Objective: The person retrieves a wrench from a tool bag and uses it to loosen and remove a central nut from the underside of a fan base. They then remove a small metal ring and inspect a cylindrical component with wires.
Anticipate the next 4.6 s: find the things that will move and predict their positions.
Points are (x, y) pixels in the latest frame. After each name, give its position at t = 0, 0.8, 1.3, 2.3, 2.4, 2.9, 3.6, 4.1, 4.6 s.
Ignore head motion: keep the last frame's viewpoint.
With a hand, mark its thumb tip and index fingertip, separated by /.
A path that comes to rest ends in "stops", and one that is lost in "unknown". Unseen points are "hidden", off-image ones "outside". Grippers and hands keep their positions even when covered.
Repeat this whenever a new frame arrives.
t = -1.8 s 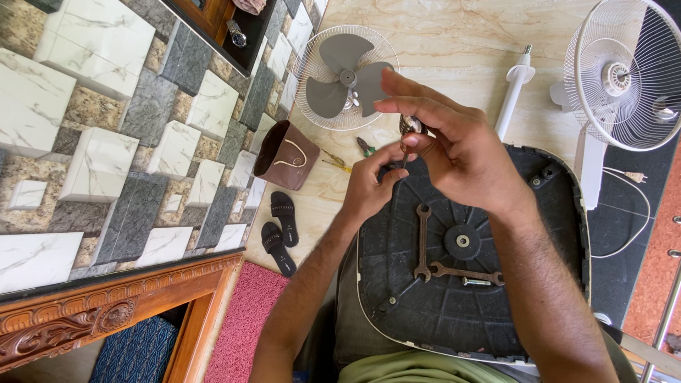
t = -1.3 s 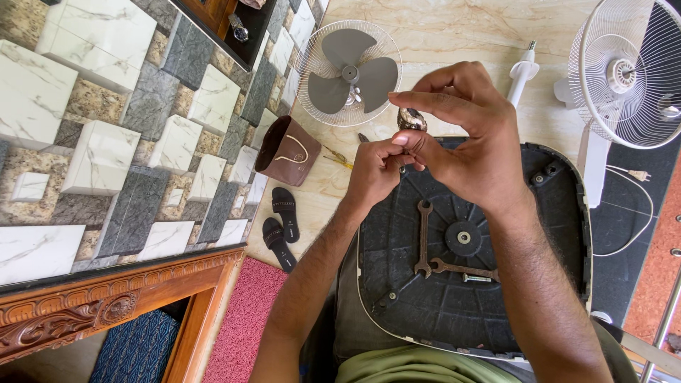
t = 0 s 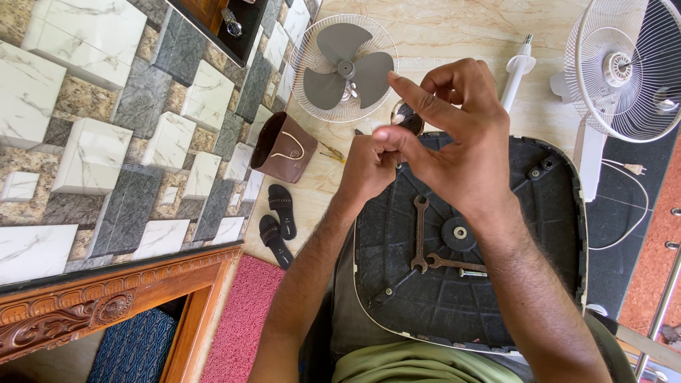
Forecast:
screwdriver with worn red-and-white striped handle: (405, 123) (408, 115) (402, 124) (408, 121) (408, 124) (404, 127) (435, 197) (415, 293) (409, 304)
left hand: (392, 153)/(408, 148) (409, 148)/(407, 146) (392, 147)/(414, 137) (408, 147)/(406, 132) (412, 151)/(404, 129) (414, 152)/(406, 129) (421, 222)/(428, 216) (404, 298)/(413, 288) (398, 295)/(408, 290)
right hand: (380, 141)/(398, 82) (386, 116)/(419, 66) (403, 107)/(388, 80) (406, 117)/(398, 71) (398, 125)/(395, 75) (422, 130)/(389, 94) (438, 217)/(444, 155) (437, 306)/(411, 261) (431, 317)/(398, 278)

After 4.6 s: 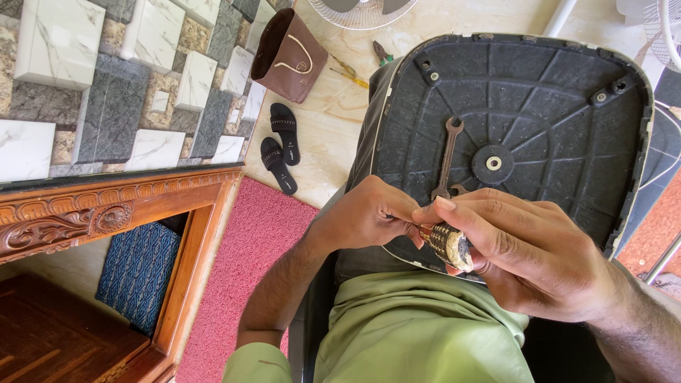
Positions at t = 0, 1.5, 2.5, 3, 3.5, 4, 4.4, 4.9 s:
screwdriver with worn red-and-white striped handle: (438, 238) (418, 259) (413, 247) (426, 283) (412, 268) (420, 252) (417, 255) (416, 268)
left hand: (420, 230)/(432, 225) (399, 241)/(421, 235) (412, 241)/(427, 237) (404, 238)/(435, 244) (402, 241)/(430, 249) (410, 234)/(431, 233) (411, 234)/(433, 231) (405, 236)/(424, 238)
right hand: (468, 253)/(444, 200) (459, 286)/(417, 279) (469, 287)/(420, 272) (453, 332)/(412, 302) (458, 335)/(414, 315) (429, 320)/(431, 269) (444, 289)/(416, 265) (409, 328)/(393, 288)

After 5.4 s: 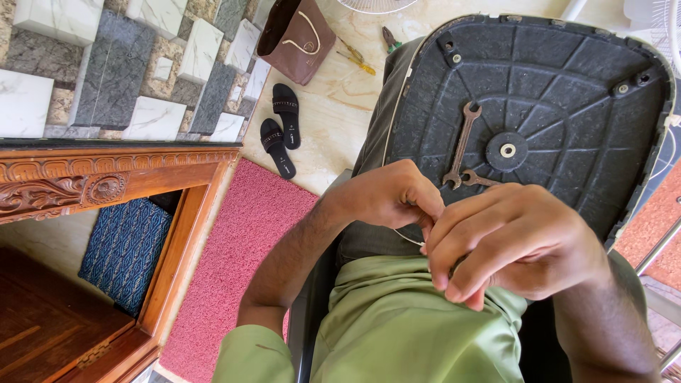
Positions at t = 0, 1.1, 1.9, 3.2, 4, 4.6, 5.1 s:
screwdriver with worn red-and-white striped handle: hidden (426, 220) (447, 223) (458, 239) (438, 233) (429, 228) (432, 234)
left hand: (421, 223)/(446, 229) (425, 217)/(437, 214) (432, 222)/(457, 204) (430, 215)/(450, 219) (423, 214)/(439, 221) (431, 227)/(437, 220) (432, 218)/(441, 207)
right hand: (459, 307)/(456, 297) (466, 267)/(456, 256) (472, 252)/(465, 225) (487, 294)/(454, 280) (426, 280)/(447, 252) (467, 279)/(438, 265) (473, 257)/(454, 282)

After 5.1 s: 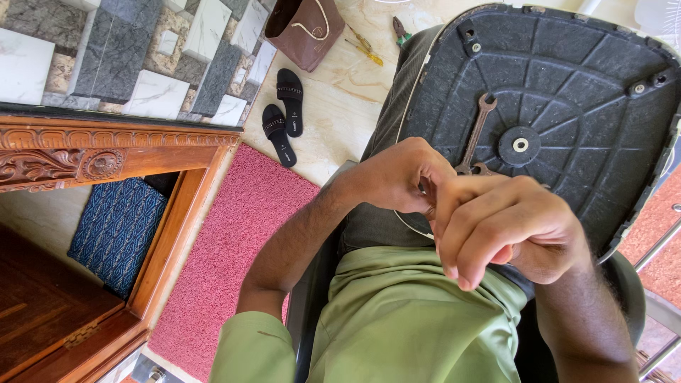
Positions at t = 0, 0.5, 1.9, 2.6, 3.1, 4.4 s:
screwdriver with worn red-and-white striped handle: (446, 232) (450, 238) hidden (455, 220) (454, 215) (459, 216)
left hand: (441, 218)/(451, 207) (429, 208)/(446, 217) (426, 214)/(460, 227) (434, 215)/(455, 216) (441, 210)/(459, 214) (432, 206)/(442, 208)
right hand: (503, 256)/(473, 282) (470, 311)/(453, 254) (532, 276)/(516, 305) (463, 256)/(481, 233) (494, 241)/(479, 221) (478, 266)/(483, 237)

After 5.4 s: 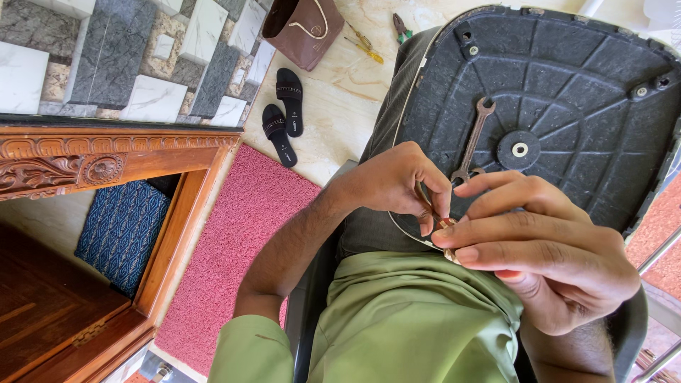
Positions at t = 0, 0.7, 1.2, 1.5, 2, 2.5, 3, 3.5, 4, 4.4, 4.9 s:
screwdriver with worn red-and-white striped handle: (446, 229) (463, 225) (453, 234) (441, 237) (460, 255) (476, 209) (364, 89) (420, 79) stops
small silver screw: hidden hidden hidden hidden hidden hidden (423, 198) (422, 197) (422, 195) (420, 193) (432, 186)
left hand: (430, 223)/(438, 218) (435, 212)/(450, 220) (429, 219)/(447, 226) (427, 227)/(433, 220) (442, 236)/(446, 217) (458, 235)/(464, 208) (408, 132)/(428, 140) (423, 120)/(432, 142) stops
right hand: (497, 277)/(471, 250) (502, 255)/(475, 266) (484, 298)/(484, 251) (522, 311)/(496, 238) (457, 302)/(451, 229) (500, 292)/(485, 175) (457, 180)/(461, 173) (417, 215)/(425, 203) (427, 214)/(414, 193) (432, 204)/(427, 192) (448, 196)/(435, 184)

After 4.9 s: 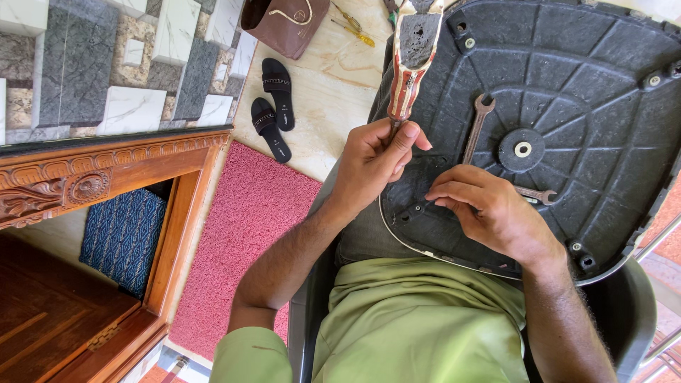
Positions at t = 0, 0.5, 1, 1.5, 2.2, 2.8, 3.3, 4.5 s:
screwdriver with worn red-and-white striped handle: (405, 85) (403, 87) (407, 86) (408, 86) (405, 88) (408, 87) (407, 90) (563, 165)
small silver screw: (428, 198) hidden hidden hidden hidden hidden hidden (579, 44)
small silver screw: (469, 43) (469, 43) (469, 39) (469, 36) hidden hidden hidden (594, 49)
left hand: (412, 128)/(424, 149) (413, 127)/(422, 148) (414, 126)/(423, 144) (414, 128)/(422, 144) (411, 127)/(420, 142) (413, 129)/(422, 143) (413, 128)/(421, 144) (525, 187)/(535, 198)
right hand: (446, 204)/(431, 193) (480, 89)/(484, 79) (462, 45)/(470, 38) (479, 49)/(481, 32) (463, 39)/(476, 40) (459, 40)/(479, 37) (464, 43)/(480, 26) (652, 186)/(670, 71)

